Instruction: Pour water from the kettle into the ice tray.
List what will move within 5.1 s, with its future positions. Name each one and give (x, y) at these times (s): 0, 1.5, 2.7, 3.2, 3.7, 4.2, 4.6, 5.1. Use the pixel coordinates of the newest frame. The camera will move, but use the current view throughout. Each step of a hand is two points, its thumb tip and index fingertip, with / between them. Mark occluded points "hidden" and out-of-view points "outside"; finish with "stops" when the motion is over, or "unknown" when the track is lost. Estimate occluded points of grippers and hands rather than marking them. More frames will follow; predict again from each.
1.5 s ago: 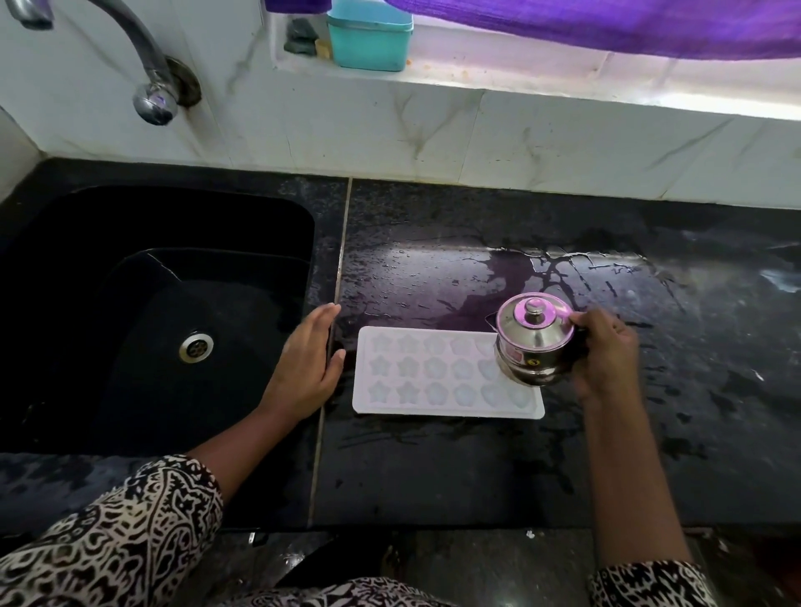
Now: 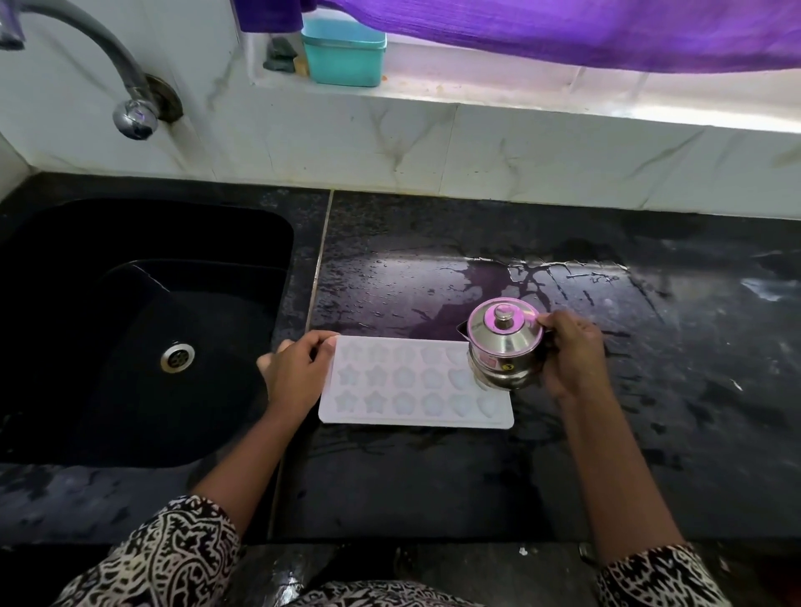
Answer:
small steel kettle with lid: (506, 342) (527, 339) (523, 341) (525, 338) (531, 335) (542, 348) (533, 343) (526, 340)
right hand: (535, 318)/(550, 330) (554, 308)/(565, 322) (544, 308)/(551, 321) (546, 306)/(553, 320) (560, 307)/(571, 319) (565, 318)/(575, 329) (556, 314)/(566, 325) (547, 309)/(559, 322)

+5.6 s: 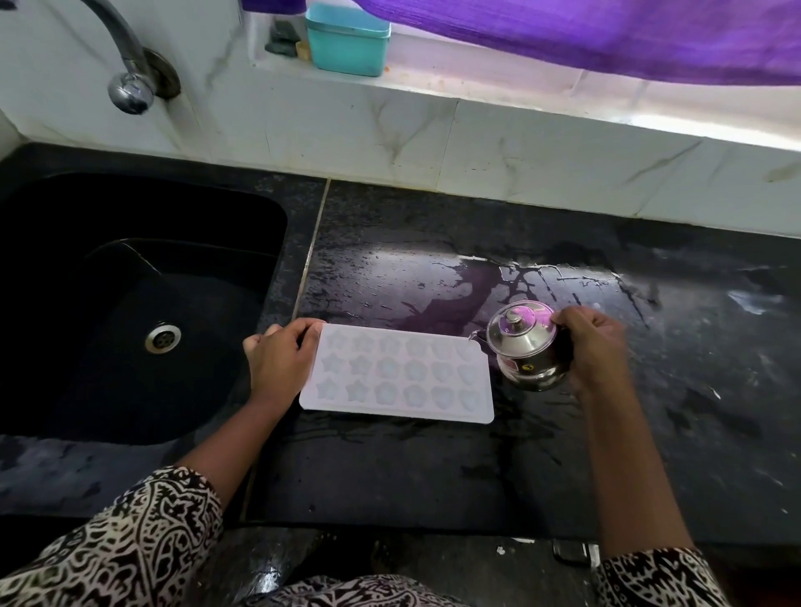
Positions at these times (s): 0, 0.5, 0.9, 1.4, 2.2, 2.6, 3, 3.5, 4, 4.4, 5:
small steel kettle with lid: (527, 344) (535, 343) (536, 343) (533, 344) (487, 313) (398, 325) (385, 329) (385, 331) (389, 331) (400, 332) (417, 342)
right hand: (551, 315)/(554, 325) (557, 315)/(565, 326) (559, 315)/(565, 328) (559, 315)/(566, 327) (524, 287)/(529, 297) (423, 295)/(435, 311) (400, 298)/(408, 313) (405, 297)/(412, 315) (410, 297)/(417, 314) (432, 302)/(434, 312) (440, 312)/(448, 330)

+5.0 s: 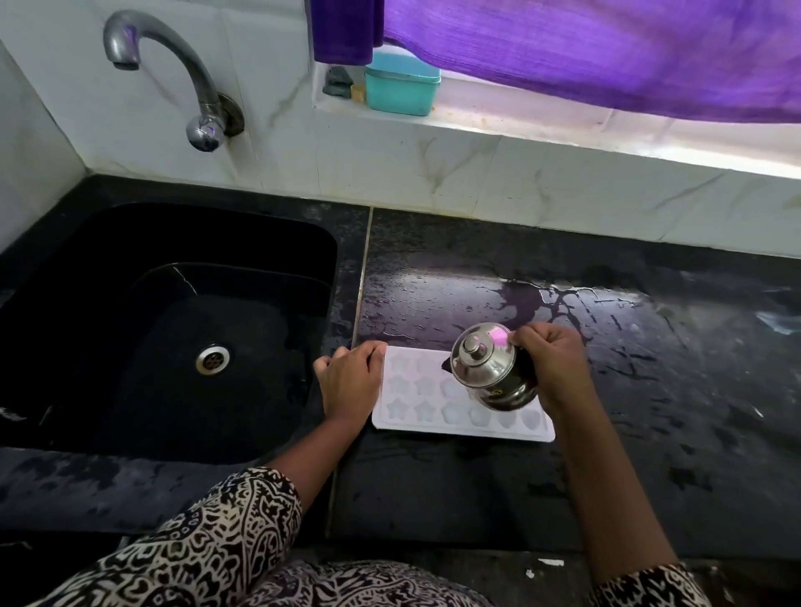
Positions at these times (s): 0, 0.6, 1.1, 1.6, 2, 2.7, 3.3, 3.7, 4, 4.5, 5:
small steel kettle with lid: (492, 364) (498, 364) (497, 360) (506, 363) (522, 369) (526, 367) (531, 366) (531, 366) (529, 369) (526, 368) (537, 373)
right hand: (510, 336)/(526, 354) (513, 331)/(519, 349) (515, 328)/(520, 346) (530, 333)/(547, 349) (543, 339)/(562, 356) (547, 336)/(565, 359) (553, 334)/(569, 354) (556, 334)/(574, 353) (552, 337)/(571, 356) (549, 337)/(565, 354) (565, 343)/(580, 359)

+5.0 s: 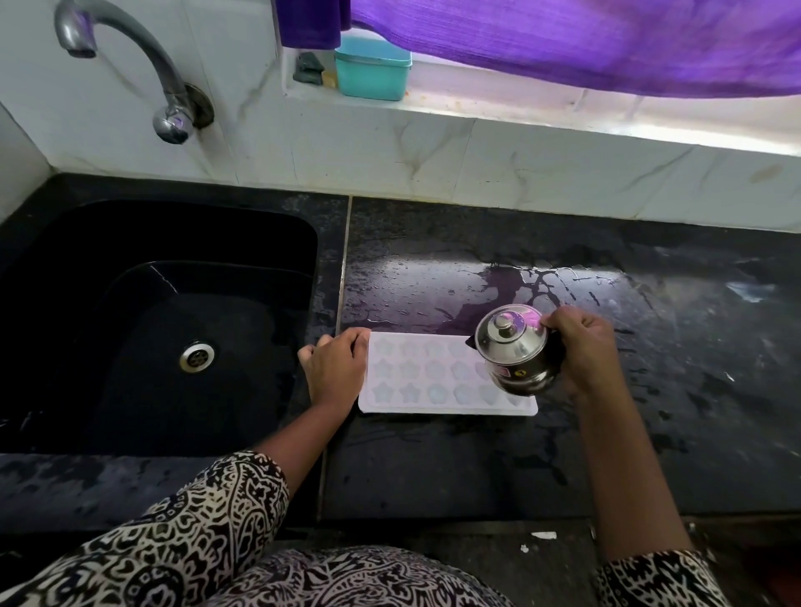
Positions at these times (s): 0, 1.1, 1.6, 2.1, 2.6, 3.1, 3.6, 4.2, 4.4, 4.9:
small steel kettle with lid: (517, 348) (525, 353) (521, 351) (527, 353) (535, 352) (547, 352) (540, 349) (567, 353) (567, 352) (575, 344)
right hand: (543, 317)/(556, 331) (546, 322)/(562, 340) (543, 320)/(556, 337) (548, 321)/(564, 339) (558, 323)/(574, 338) (570, 323)/(579, 337) (556, 319)/(579, 334) (583, 322)/(605, 339) (582, 320)/(602, 337) (590, 311)/(613, 329)

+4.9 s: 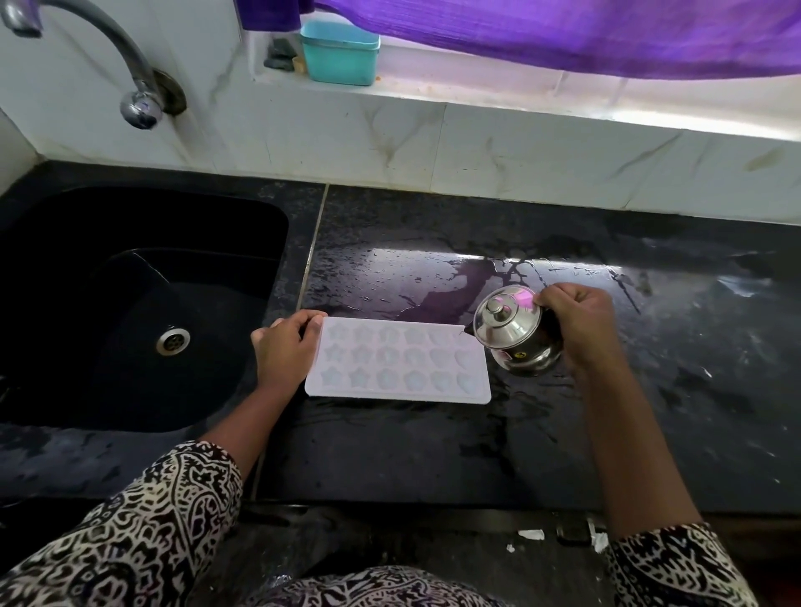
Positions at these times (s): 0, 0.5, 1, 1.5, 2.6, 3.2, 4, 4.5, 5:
small steel kettle with lid: (517, 328) (520, 324) (514, 325) (512, 328) (524, 331) (533, 338) (540, 338) (537, 334) (528, 318)
right hand: (535, 294)/(553, 313) (539, 287)/(554, 311) (533, 288)/(548, 307) (537, 293)/(545, 306) (547, 298)/(557, 314) (550, 305)/(567, 324) (561, 304)/(577, 324) (556, 299)/(572, 318) (548, 284)/(562, 300)

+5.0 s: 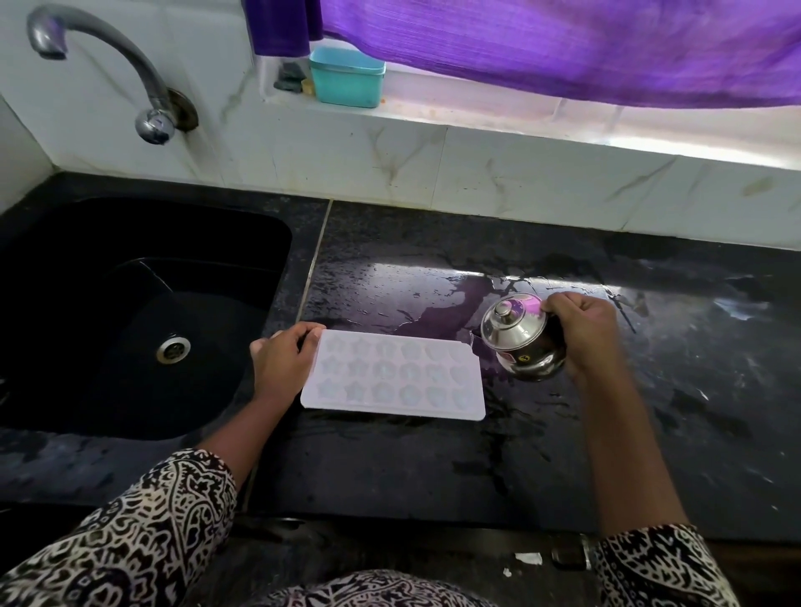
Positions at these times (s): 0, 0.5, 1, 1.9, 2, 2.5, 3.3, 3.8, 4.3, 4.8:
small steel kettle with lid: (522, 335) (521, 348) (520, 347) (517, 370) (505, 369) (407, 349) (375, 358) stops
left hand: (315, 327)/(322, 328) (314, 327)/(321, 327) (314, 326)/(321, 327) (313, 326)/(320, 328) (313, 326)/(320, 328) (308, 329)/(317, 326) (301, 372)/(312, 346) stops
right hand: (542, 302)/(554, 318) (544, 314)/(552, 330) (542, 314)/(552, 331) (540, 339)/(555, 356) (525, 336)/(541, 354) (419, 312)/(434, 327) (383, 320)/(392, 338) (384, 321)/(393, 340) (391, 319)/(398, 338) (394, 324)/(399, 341)

